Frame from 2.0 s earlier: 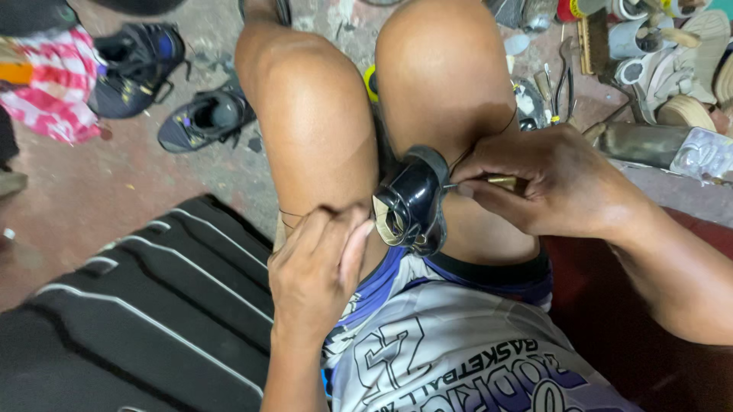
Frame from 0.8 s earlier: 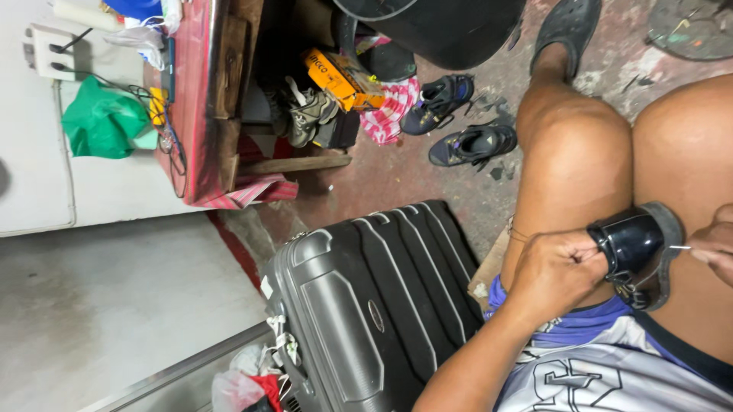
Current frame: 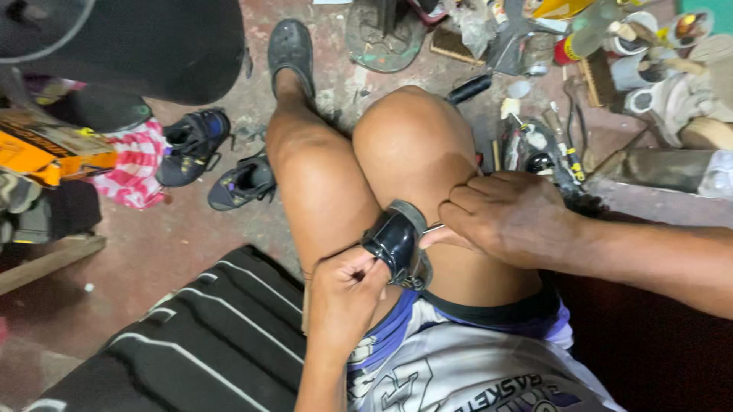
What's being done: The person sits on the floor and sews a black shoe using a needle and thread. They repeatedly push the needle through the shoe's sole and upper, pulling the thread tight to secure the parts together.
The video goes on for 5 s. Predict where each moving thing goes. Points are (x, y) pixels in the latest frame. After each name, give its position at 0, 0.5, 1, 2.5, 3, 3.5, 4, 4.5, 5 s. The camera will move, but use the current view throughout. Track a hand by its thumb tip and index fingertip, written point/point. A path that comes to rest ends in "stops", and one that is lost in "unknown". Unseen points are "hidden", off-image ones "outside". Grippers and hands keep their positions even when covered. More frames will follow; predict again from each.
small glossy black shoe: (397, 241) (400, 240) (396, 220) (438, 220) (438, 220) (416, 227) (407, 229) (414, 237) (413, 228)
sewing awl with metal needle: (441, 227) (470, 205) (472, 226) hidden (463, 233) (442, 237) (447, 230) (485, 242) (425, 225)
black sewing thread: (309, 272) (458, 201) (461, 186) (489, 180) (517, 163) (484, 183) (347, 272) (491, 186) (366, 268)
left hand: (382, 265)/(381, 277) (388, 259)/(374, 244) (457, 251)/(442, 232) (466, 246)/(408, 170) (425, 250)/(408, 205) (377, 259)/(366, 281) (254, 265)/(255, 283) (387, 254)/(368, 267) (331, 260)/(341, 275)
right hand: (433, 245)/(463, 222) (468, 213)/(510, 195) (469, 230)/(515, 215) unknown

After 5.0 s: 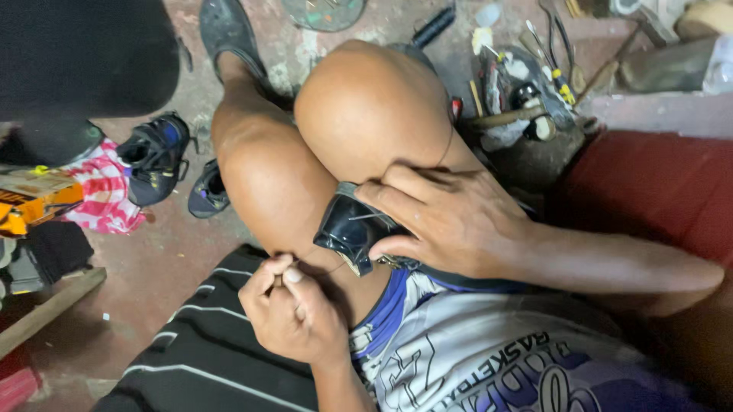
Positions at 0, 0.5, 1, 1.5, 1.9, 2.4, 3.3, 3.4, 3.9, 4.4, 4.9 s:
small glossy black shoe: (357, 229) (371, 223) (346, 215) (333, 220) (343, 225) (350, 219) (353, 222) (353, 220) (357, 222) (352, 230) (338, 223)
sewing awl with metal needle: (378, 215) (418, 212) (337, 241) (380, 207) (495, 97) (378, 190) (379, 205) (377, 202) (376, 200) (359, 210) (366, 208)
black sewing thread: (326, 270) (294, 241) (420, 149) (395, 133) (435, 163) (443, 134) stops
left hand: (289, 269)/(305, 280) (351, 245)/(338, 251) (341, 258)/(335, 288) (336, 236)/(324, 213) (336, 229)/(326, 211) (340, 225)/(341, 216) (354, 230)/(357, 248) (356, 226)/(355, 258) (367, 229)/(365, 262) (361, 243)/(363, 268) (339, 230)/(323, 210)
right hand: (378, 256)/(363, 185) (402, 235)/(422, 223) (335, 246)/(354, 227) (352, 222)/(370, 216) (490, 104)/(469, 111) (412, 207)/(384, 182) (418, 221)/(386, 192) (417, 227)/(385, 192) (409, 218)/(387, 194) (388, 216)/(388, 207) (379, 220)/(374, 201)

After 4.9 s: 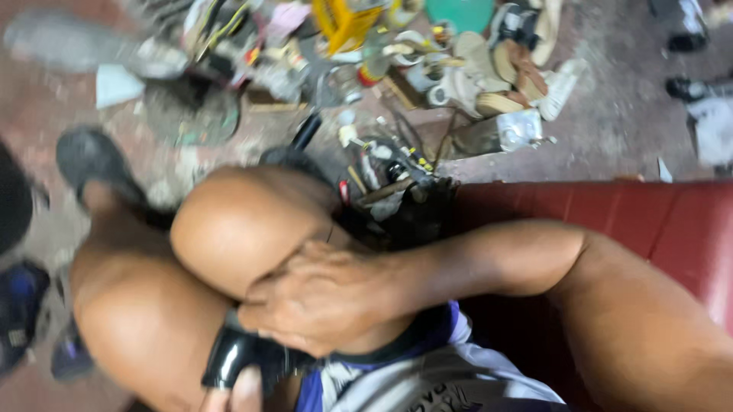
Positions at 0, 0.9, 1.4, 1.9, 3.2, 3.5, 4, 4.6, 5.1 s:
small glossy black shoe: (250, 355) (257, 360) (262, 354) (257, 362) (251, 361) (259, 354) (257, 354) (247, 339) (250, 355)
sewing awl with metal needle: (260, 339) (272, 331) (271, 329) (273, 335) hidden (287, 305) (327, 255) (314, 288) (310, 303)
black sewing thread: (330, 233) outside (209, 409) outside (311, 246) (283, 343) (310, 283) (298, 278) (293, 289)
left hand: (255, 360)/(233, 347) outside outside/(230, 405) (240, 387)/(252, 380) (247, 377)/(255, 404) (248, 379)/(254, 403) (230, 402)/(211, 397) (279, 330)/(265, 332) (277, 338)/(261, 328)
right hand: (277, 343)/(267, 328) (289, 332)/(278, 323) (285, 334)/(283, 322) (293, 336)/(286, 326) (298, 339)/(288, 320) (287, 330)/(311, 277) (316, 277)/(351, 237) (310, 310)/(327, 272) (307, 327)/(321, 284)

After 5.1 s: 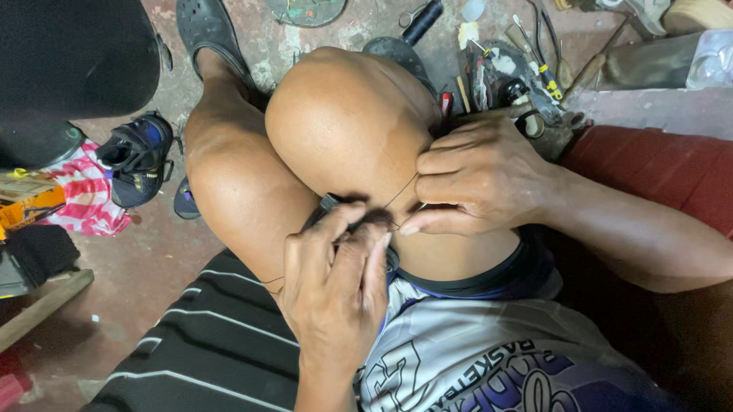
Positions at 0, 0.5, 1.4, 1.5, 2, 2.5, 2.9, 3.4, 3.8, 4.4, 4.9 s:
small glossy black shoe: (346, 227) (346, 227) (346, 227) (346, 227) (346, 227) (316, 247) (314, 249) (344, 237) (331, 246) (335, 238) (324, 263)
sewing awl with metal needle: (417, 211) (378, 236) outside outside (404, 221) (377, 229) (357, 235) (416, 219) (333, 213) (363, 212) (365, 279)
black sewing thread: (401, 190) (364, 252) (405, 178) (402, 175) (403, 147) (407, 161) (274, 301) (379, 201) (426, 157) (419, 164) (415, 169)
left hand: (380, 232)/(372, 216) (309, 275)/(273, 227) (399, 250)/(301, 187) (401, 249)/(299, 185) (308, 277)/(273, 241) (306, 270)/(298, 299) (271, 266)/(258, 268) (331, 258)/(305, 276) (310, 258)/(311, 280) (306, 270)/(297, 265) (333, 269)/(312, 282)
right hand: (406, 233)/(436, 196) (393, 240)/(398, 226) outside outside (410, 218)/(380, 184) (328, 277)/(311, 213) (325, 273)/(315, 211) (419, 265)/(376, 171) (341, 269)/(331, 197) (358, 257)/(349, 227) (331, 308)/(359, 269)

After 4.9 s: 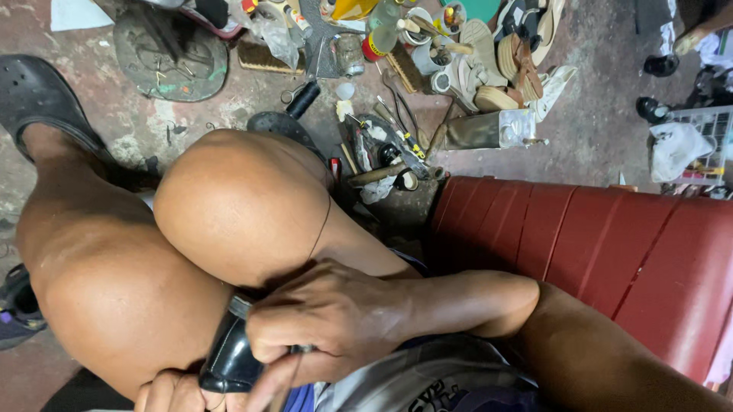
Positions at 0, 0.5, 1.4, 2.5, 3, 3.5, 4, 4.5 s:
small glossy black shoe: (238, 349) (232, 343) (257, 297) (277, 306) (279, 307) (277, 302) (278, 303) (288, 289)
sewing awl with metal needle: (299, 355) (229, 380) (340, 287) (310, 302) (308, 289) (288, 291) (305, 279) (321, 268)
black sewing thread: (322, 229) (321, 231) (334, 240) (334, 240) (334, 240) (334, 240) (334, 240) (159, 380)
left hand: (242, 353)/(214, 377) (231, 348)/(207, 363) (269, 327)/(262, 323) (283, 328)/(286, 350) (293, 325)/(275, 378) (282, 319)/(277, 371) (285, 322)/(283, 358) (253, 357)/(226, 346)
right hand: (264, 402)/(290, 346) (226, 370)/(260, 333) (325, 293)/(321, 287) (350, 300)/(309, 291) (372, 305)/(317, 284) (327, 281)/(307, 284) (299, 291)/(308, 282) (329, 272)/(318, 261)

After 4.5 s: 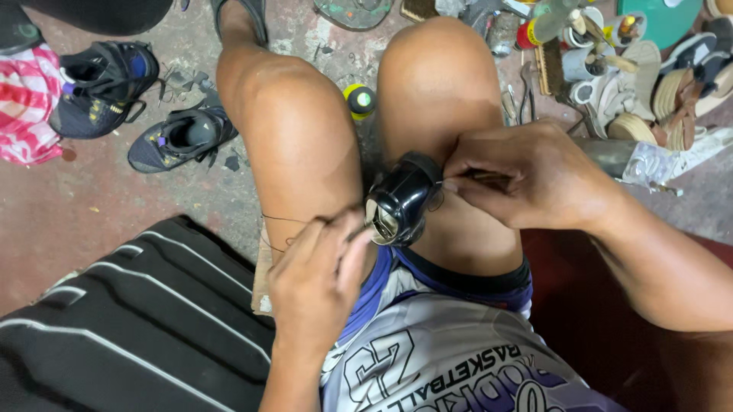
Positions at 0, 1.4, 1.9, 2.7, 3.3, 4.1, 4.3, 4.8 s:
small glossy black shoe: (403, 200) (427, 202) (335, 216) (379, 209) (429, 183) (436, 208) stops
sewing awl with metal needle: (452, 183) hidden hidden (443, 182) (485, 189) (470, 238) (485, 230) (385, 216)
black sewing thread: (286, 220) hidden (406, 151) (433, 171) (462, 162) (468, 147) (490, 169) (363, 230)
right hand: (458, 189)/(453, 175) (429, 219)/(422, 208) (426, 219)/(409, 198) (447, 193)/(488, 173) (470, 204)/(513, 184) (463, 241)/(457, 237) (474, 239)/(464, 234) (412, 217)/(406, 191)

